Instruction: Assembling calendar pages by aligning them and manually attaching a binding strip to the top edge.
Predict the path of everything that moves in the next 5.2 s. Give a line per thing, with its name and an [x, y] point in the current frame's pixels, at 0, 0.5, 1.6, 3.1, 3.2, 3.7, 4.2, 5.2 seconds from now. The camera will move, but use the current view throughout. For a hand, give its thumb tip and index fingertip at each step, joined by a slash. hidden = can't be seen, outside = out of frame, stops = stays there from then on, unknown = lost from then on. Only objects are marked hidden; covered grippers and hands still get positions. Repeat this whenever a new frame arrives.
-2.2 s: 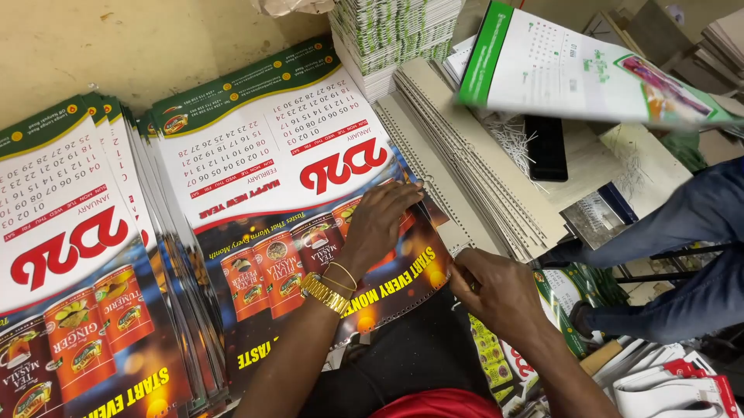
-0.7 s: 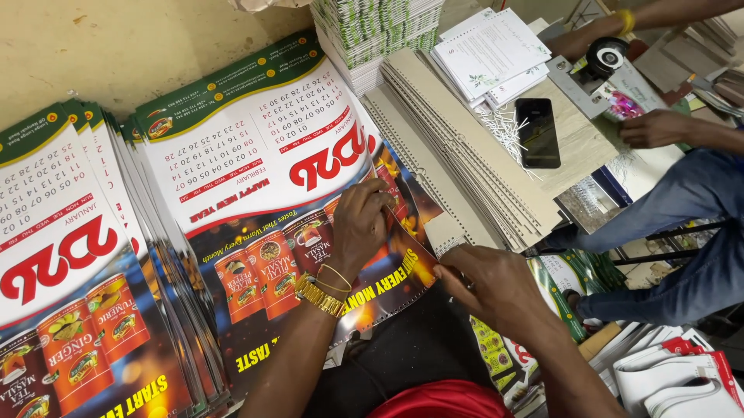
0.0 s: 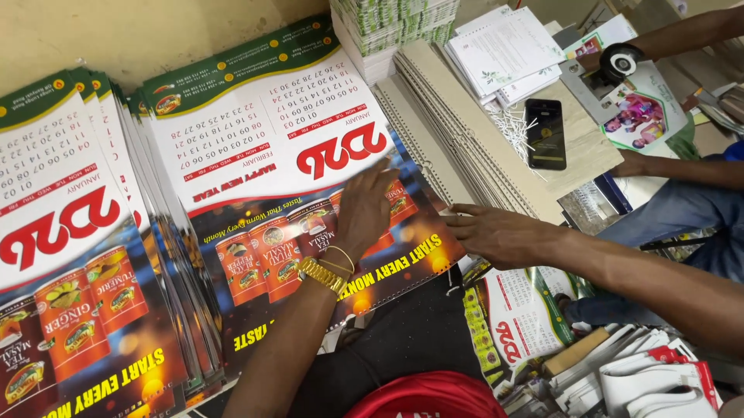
left hand: [383, 194]/[397, 171] [374, 196]/[382, 175] [379, 188]/[386, 174] [370, 194]/[379, 179] [368, 197]/[382, 186] [401, 200]/[425, 185] [400, 196]/[424, 187] [390, 199]/[418, 183]
right hand: [481, 244]/[471, 248] [452, 311]/[420, 276] [319, 379]/[318, 344] [482, 242]/[449, 242] [474, 231]/[448, 246] [457, 237]/[476, 254] [444, 240]/[449, 243] [438, 212]/[421, 200]

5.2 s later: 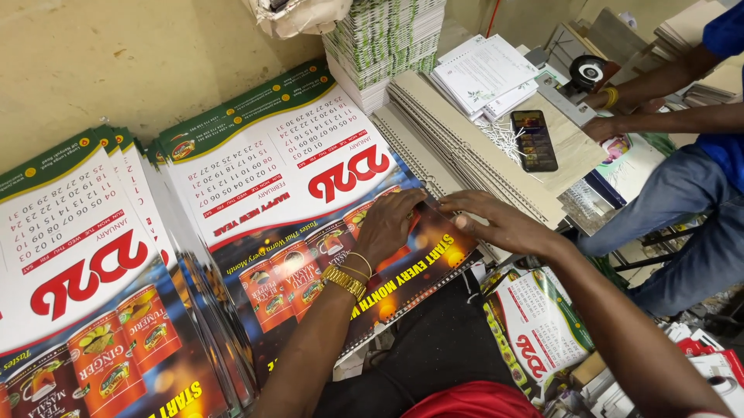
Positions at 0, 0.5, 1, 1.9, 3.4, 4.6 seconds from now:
2026 calendar page set with spice tin pictures: [300, 216] [300, 212] [308, 211] [307, 216] [306, 215] [299, 233]
left hand: [401, 216]/[425, 198] [397, 218]/[424, 195] [401, 213]/[425, 192] [401, 214]/[413, 207] [401, 212]/[411, 211] [365, 261]/[374, 244]
right hand: [453, 214]/[434, 209] [467, 264]/[446, 224] [470, 284]/[448, 237] [446, 314]/[440, 287] [313, 403]/[334, 388] [323, 371]/[310, 358]

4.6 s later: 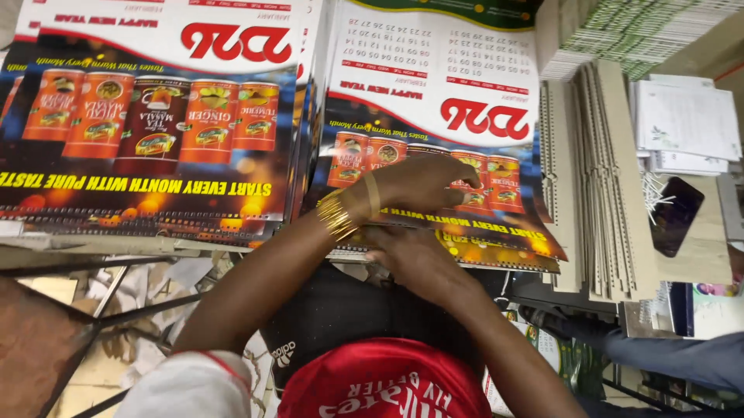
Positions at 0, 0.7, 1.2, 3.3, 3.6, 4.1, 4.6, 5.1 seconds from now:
2026 calendar page set with spice tin pictures: [428, 130] [421, 124] [427, 140] [445, 118] [444, 125] [443, 130] [437, 128] [442, 134]
single calendar page with yellow-green pictures: [500, 246] [478, 244] [476, 233] outside outside outside [495, 352] [526, 340]
left hand: [462, 196]/[476, 189] [361, 222]/[369, 201] [358, 222]/[373, 214] [335, 243]/[365, 215] [332, 244]/[356, 217] [326, 250]/[359, 221] [319, 241]/[351, 221] [319, 268]/[342, 234]
right hand: [365, 252]/[358, 236] [385, 242]/[379, 228] [437, 265]/[423, 258] outside outside [558, 416]/[555, 417] [472, 362]/[468, 360] [580, 275]/[574, 263]

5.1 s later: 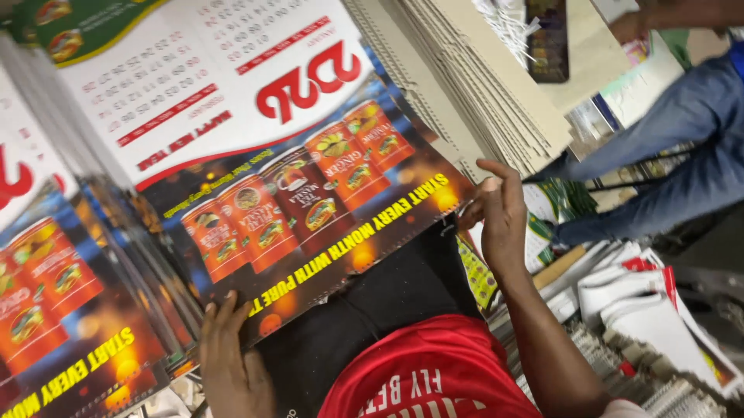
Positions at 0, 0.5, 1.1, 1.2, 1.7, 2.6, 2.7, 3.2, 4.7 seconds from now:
2026 calendar page set with spice tin pictures: [258, 139] [264, 141] [261, 134] [269, 125] [268, 118] [164, 131] [81, 180] outside outside
2026 calendar with cardboard header strip: hidden hidden hidden hidden hidden outside outside outside [88, 230]
left hand: [246, 354]/[246, 304] [248, 333]/[250, 307] [236, 350]/[190, 332] [242, 334]/[214, 311] [266, 273]/[271, 308] [131, 410]/[86, 392] outside outside [235, 321]/[195, 303]
right hand: [485, 184]/[479, 167] [470, 177]/[467, 183] [425, 178]/[427, 184] [423, 175]/[424, 182] [411, 173]/[402, 185] [336, 246]/[329, 241] [290, 280]/[278, 269] [114, 388]/outside [309, 257]/[304, 250]

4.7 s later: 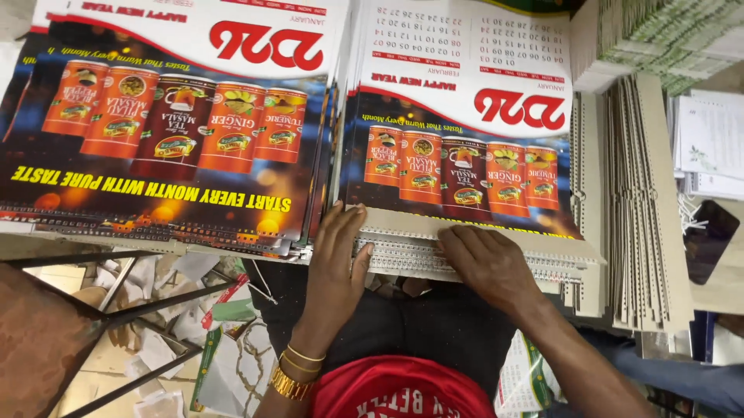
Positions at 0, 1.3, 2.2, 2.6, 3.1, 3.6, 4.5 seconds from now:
2026 calendar with cardboard header strip: [465, 122] [421, 148] [438, 148] [435, 143] [452, 146] [456, 150] [460, 136]
white binding wire: [407, 236] [358, 253] [370, 244] [389, 244] [365, 249] [485, 322] hidden
left hand: [368, 246]/[364, 212] [371, 248]/[363, 245] [378, 247]/[368, 235] [371, 244]/[367, 240] [377, 256]/[382, 234] [367, 259]/[387, 247] [400, 248]/[414, 235]
right hand: [443, 246]/[444, 238] [393, 247]/[367, 250] [385, 235]/[393, 241] [440, 205]/[438, 197] [373, 261]/[374, 256] [675, 359]/[661, 333] outside

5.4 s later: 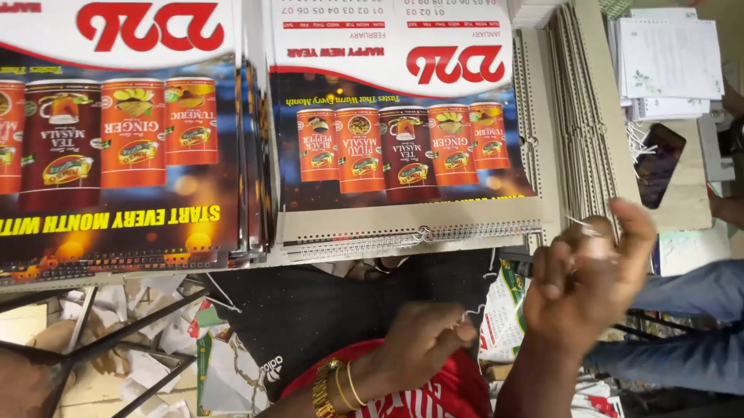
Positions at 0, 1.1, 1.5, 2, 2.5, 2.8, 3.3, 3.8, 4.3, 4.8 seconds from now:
white binding wire: [523, 273] [406, 311] [427, 299] [379, 288] [371, 294] [364, 309] [346, 277] [350, 269] hidden hidden
left hand: [473, 335]/[465, 346] [386, 262]/[375, 293] [431, 280]/[438, 295] [367, 276]/[397, 277] [381, 283]/[387, 267] [347, 272]/[376, 279] [342, 262]/[350, 274] [335, 258]/[335, 262] [376, 288]/[375, 282] [364, 221]/[394, 210]
right hand: [577, 245]/[597, 217] [417, 334]/[417, 331] [441, 275]/[419, 283] [392, 280]/[389, 276] [373, 291]/[379, 274] [369, 305]/[369, 291] [428, 239]/[430, 228] [441, 216]/[441, 211] [466, 196]/[450, 198] [447, 221]/[437, 218]

